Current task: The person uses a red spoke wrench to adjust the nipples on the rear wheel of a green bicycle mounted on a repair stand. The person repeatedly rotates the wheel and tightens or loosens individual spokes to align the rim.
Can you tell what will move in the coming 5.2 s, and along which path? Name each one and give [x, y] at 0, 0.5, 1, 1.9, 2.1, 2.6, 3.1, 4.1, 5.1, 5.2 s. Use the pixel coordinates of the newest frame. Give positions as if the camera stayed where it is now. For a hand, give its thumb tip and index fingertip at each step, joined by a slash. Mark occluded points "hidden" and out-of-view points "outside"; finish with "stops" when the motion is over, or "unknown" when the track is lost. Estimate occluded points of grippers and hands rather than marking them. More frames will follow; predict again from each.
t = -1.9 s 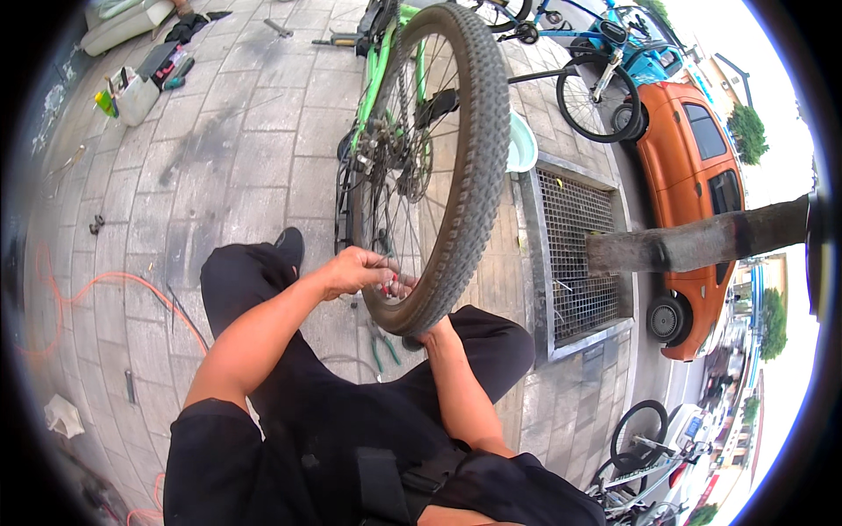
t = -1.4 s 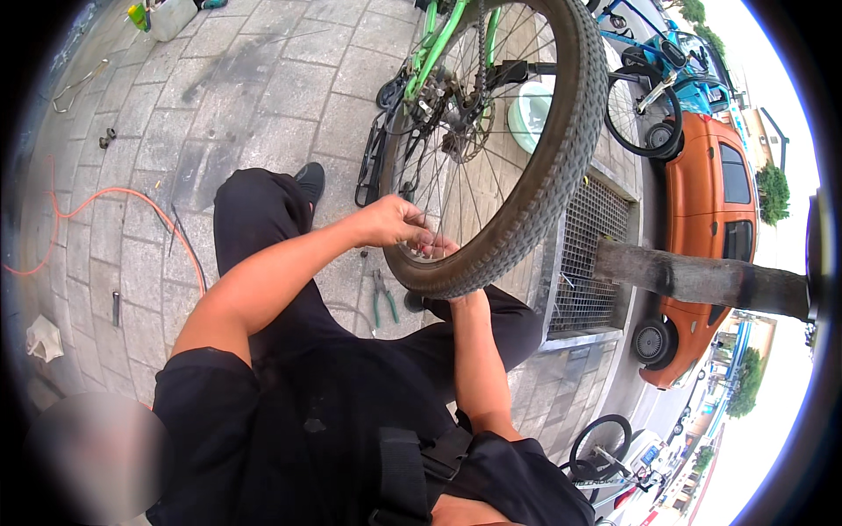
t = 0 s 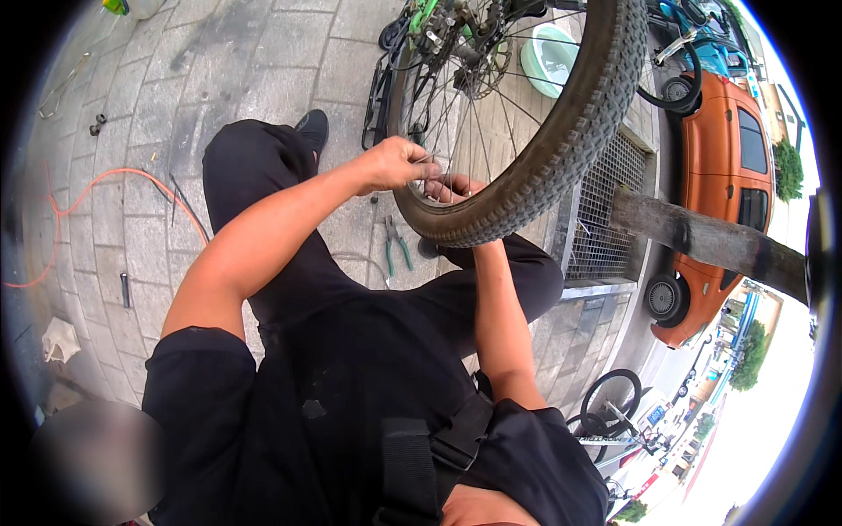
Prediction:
red spoke wrench: [433, 183] [434, 159] [465, 140] [437, 176] [436, 180] hidden hidden hidden hidden hidden
left hand: [437, 170]/[434, 176] [435, 137]/[434, 149] [441, 143]/[438, 154] [434, 154]/[425, 160] [436, 160]/[421, 158] [421, 167]/[418, 180] [417, 167]/[415, 169] [420, 170]/[414, 157] [423, 167]/[416, 167] [420, 169]/[410, 164]
right hand: [432, 184]/[432, 185] [442, 161]/[431, 166] [472, 141]/[465, 148] [444, 181]/[445, 187] [436, 186]/[442, 191] [424, 185]/[427, 173] [419, 178]/[422, 168] [416, 173]/[414, 157] [427, 185]/[422, 175] [426, 187]/[421, 176]

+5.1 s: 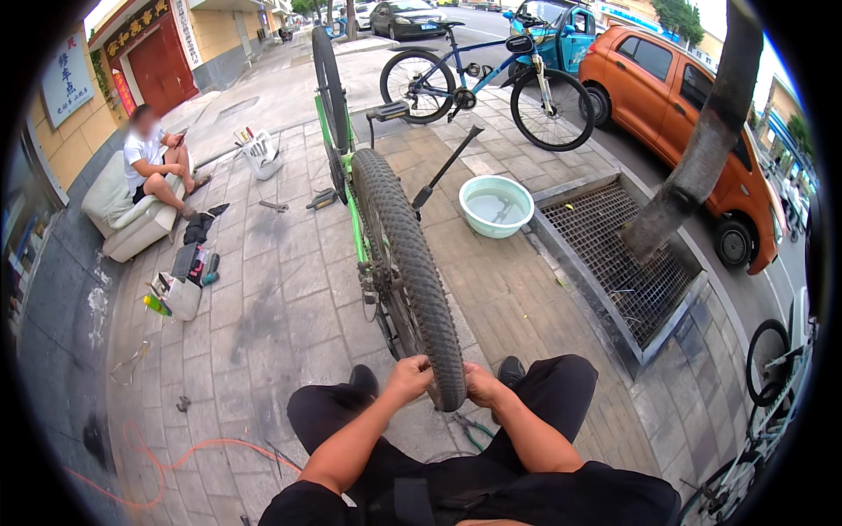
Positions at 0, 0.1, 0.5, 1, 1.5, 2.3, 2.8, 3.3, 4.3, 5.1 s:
red spoke wrench: hidden hidden hidden hidden hidden [446, 378] [448, 346] [441, 371] [439, 377] [441, 379]
left hand: [436, 368]/[435, 371] [436, 370]/[430, 371] [442, 369]/[430, 368] [432, 368]/[440, 370] [434, 371]/[434, 369] [440, 368]/[437, 373] [430, 350]/[433, 347] [433, 354]/[437, 355] [438, 362]/[441, 371] [437, 374]/[444, 371]
right hand: [446, 378]/[440, 373] [445, 379]/[439, 375] [440, 376]/[434, 370] [442, 375]/[433, 372] [449, 380]/[443, 376] [454, 375]/[451, 374] [449, 350]/[450, 356] [443, 371]/[444, 375] [449, 374]/[450, 379] [457, 372]/[452, 378]

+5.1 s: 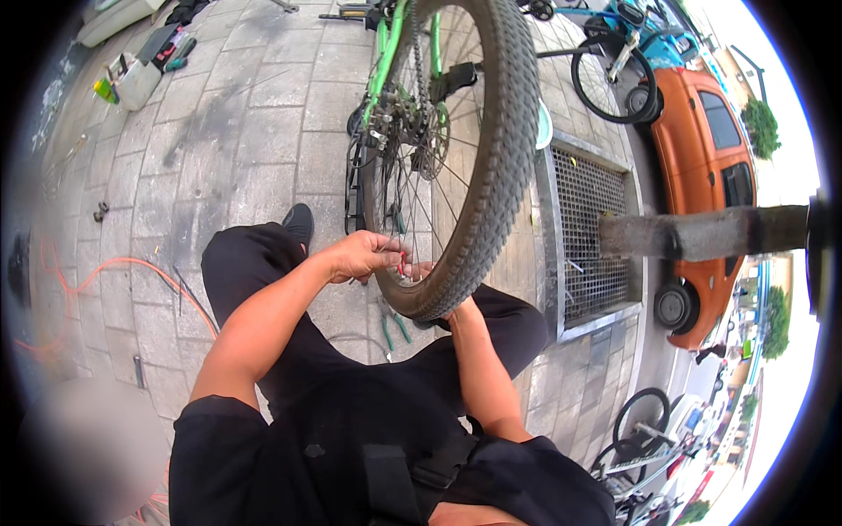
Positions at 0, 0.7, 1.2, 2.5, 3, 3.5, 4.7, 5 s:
red spoke wrench: [401, 266] [405, 270] [407, 262] [417, 223] [410, 261] hidden hidden hidden
left hand: [402, 260]/[407, 258] [410, 251]/[397, 253] [401, 255]/[414, 252] [410, 240]/[407, 243] [398, 238]/[393, 246] [399, 254]/[388, 261] [384, 259]/[390, 256] [389, 257]/[394, 254]
right hand: [421, 266]/[412, 269] [418, 267]/[404, 265] [417, 267]/[411, 266] [421, 220]/[415, 226] [416, 263]/[421, 266] [407, 264]/[400, 257] [397, 269]/[393, 249] [395, 266]/[385, 250]

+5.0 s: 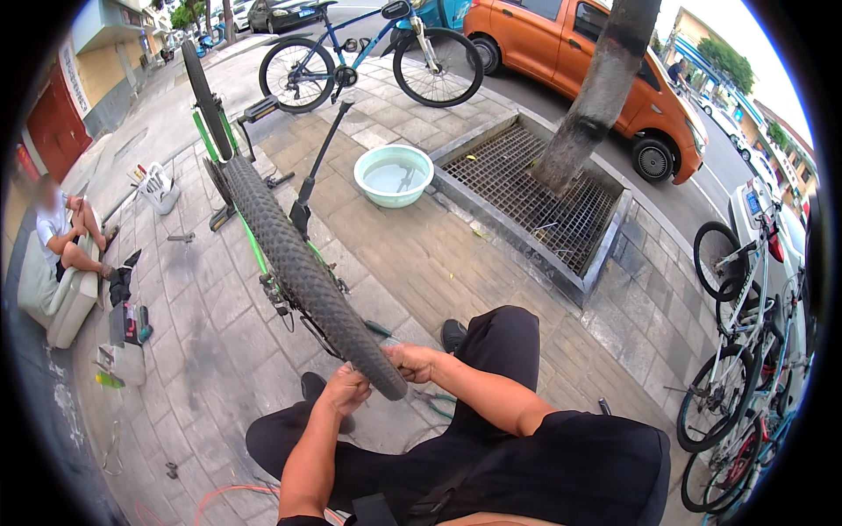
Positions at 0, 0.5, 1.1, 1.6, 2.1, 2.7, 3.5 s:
right hand: [381, 370]/[367, 364] [381, 367]/[372, 361] [383, 363]/[376, 357] [378, 367]/[369, 360] [380, 365]/[372, 358] [380, 356]/[374, 359] [391, 347]/[384, 350]

